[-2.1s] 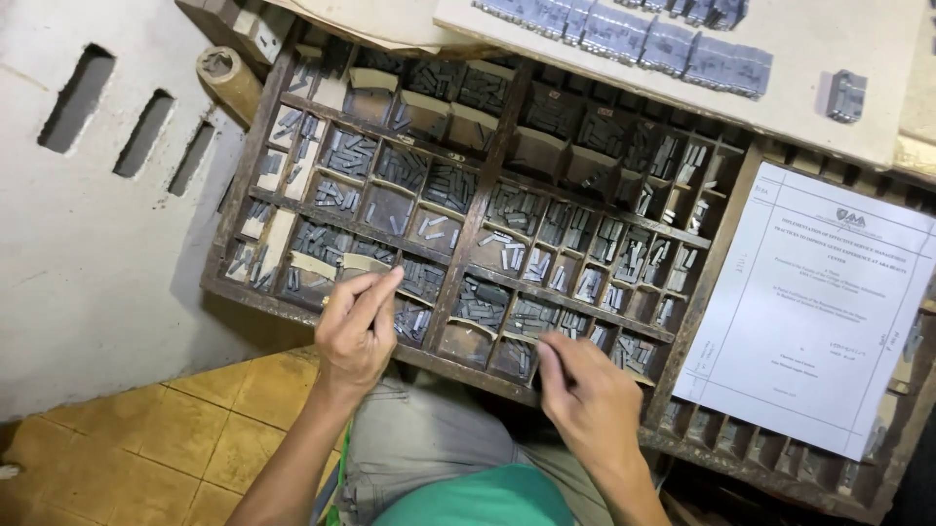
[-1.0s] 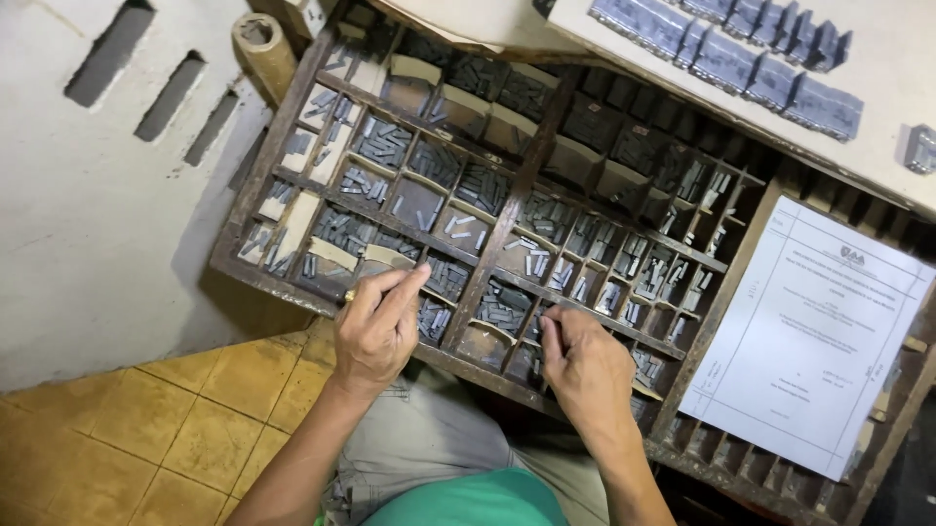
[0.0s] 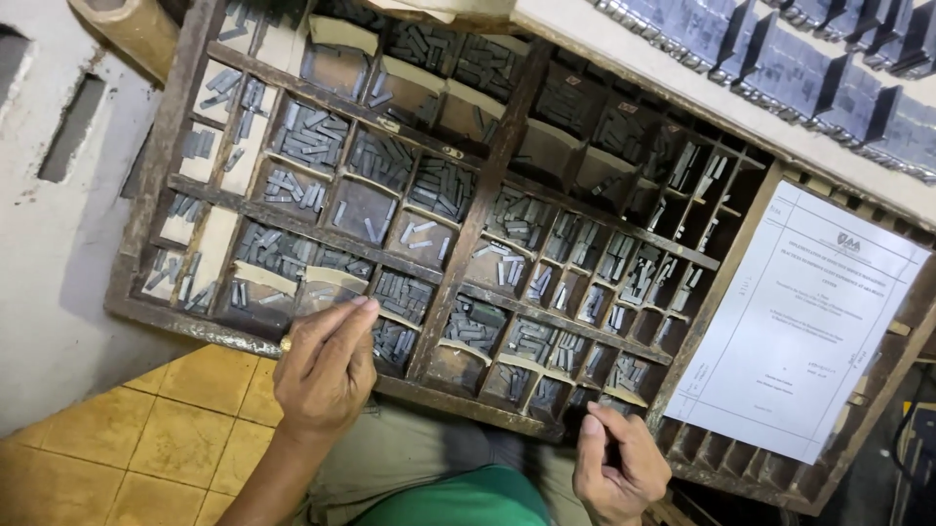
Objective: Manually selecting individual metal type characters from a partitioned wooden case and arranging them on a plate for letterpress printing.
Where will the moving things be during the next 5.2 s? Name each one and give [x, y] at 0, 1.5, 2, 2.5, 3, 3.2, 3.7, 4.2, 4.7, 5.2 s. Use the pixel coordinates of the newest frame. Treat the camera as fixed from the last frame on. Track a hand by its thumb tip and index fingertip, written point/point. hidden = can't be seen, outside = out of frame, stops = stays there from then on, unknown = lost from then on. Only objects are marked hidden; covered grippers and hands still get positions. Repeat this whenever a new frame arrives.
small metal type piece: hidden hidden hidden [557, 420] [569, 442] [572, 443] [558, 440] [543, 436] [527, 433] [536, 451]
left hand: [372, 311]/[369, 304] [368, 322]/[370, 312] [355, 325]/[364, 320] [343, 336]/[361, 327] [472, 433]/[486, 429] [475, 433]/[486, 426] [416, 340]/[423, 325] [407, 345]/[417, 335] [407, 346]/[419, 336] [503, 450]/[520, 445]
right hand: [595, 415]/[593, 408] [582, 423]/[580, 413] [511, 386]/[526, 409] [566, 431]/[560, 427] [581, 448]/[573, 448] [585, 447]/[576, 448] [513, 425]/[509, 397] [498, 395]/[508, 375] [536, 441]/[531, 430] [544, 458]/[564, 415]

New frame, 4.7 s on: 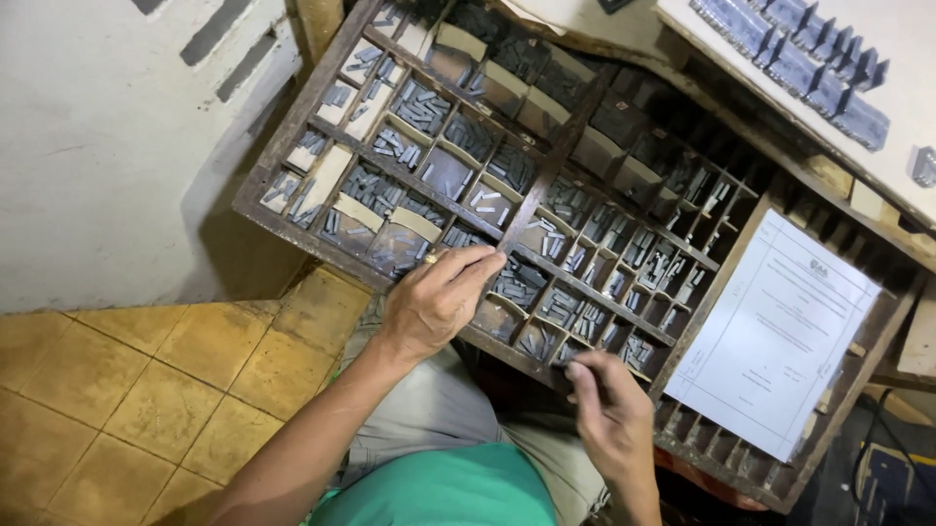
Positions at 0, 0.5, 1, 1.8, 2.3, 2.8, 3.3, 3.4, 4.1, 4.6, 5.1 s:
small metal type piece: [565, 365] [576, 372] [570, 376] [516, 311] [515, 311] [523, 312] hidden hidden hidden hidden hidden
small metal type piece: hidden hidden hidden hidden [604, 368] [601, 369] [556, 350] [559, 341] hidden hidden hidden
left hand: [487, 266]/[501, 257] [552, 363]/[569, 356] [554, 382]/[572, 360] [504, 321]/[511, 304] [501, 324]/[508, 302] [508, 323]/[516, 302] [533, 342]/[542, 333] [533, 342]/[541, 334] [490, 293]/[516, 286] [556, 357]/[570, 352] [548, 380]/[564, 359]
right hand: [573, 370]/[567, 364] [579, 384]/[597, 353] [581, 397]/[594, 362] [537, 346]/[537, 345] [607, 382]/[609, 360] [604, 376]/[599, 364] [563, 359]/[563, 340] [574, 360]/[571, 337] [549, 355]/[548, 356] [578, 373]/[567, 361] [563, 384]/[563, 365]

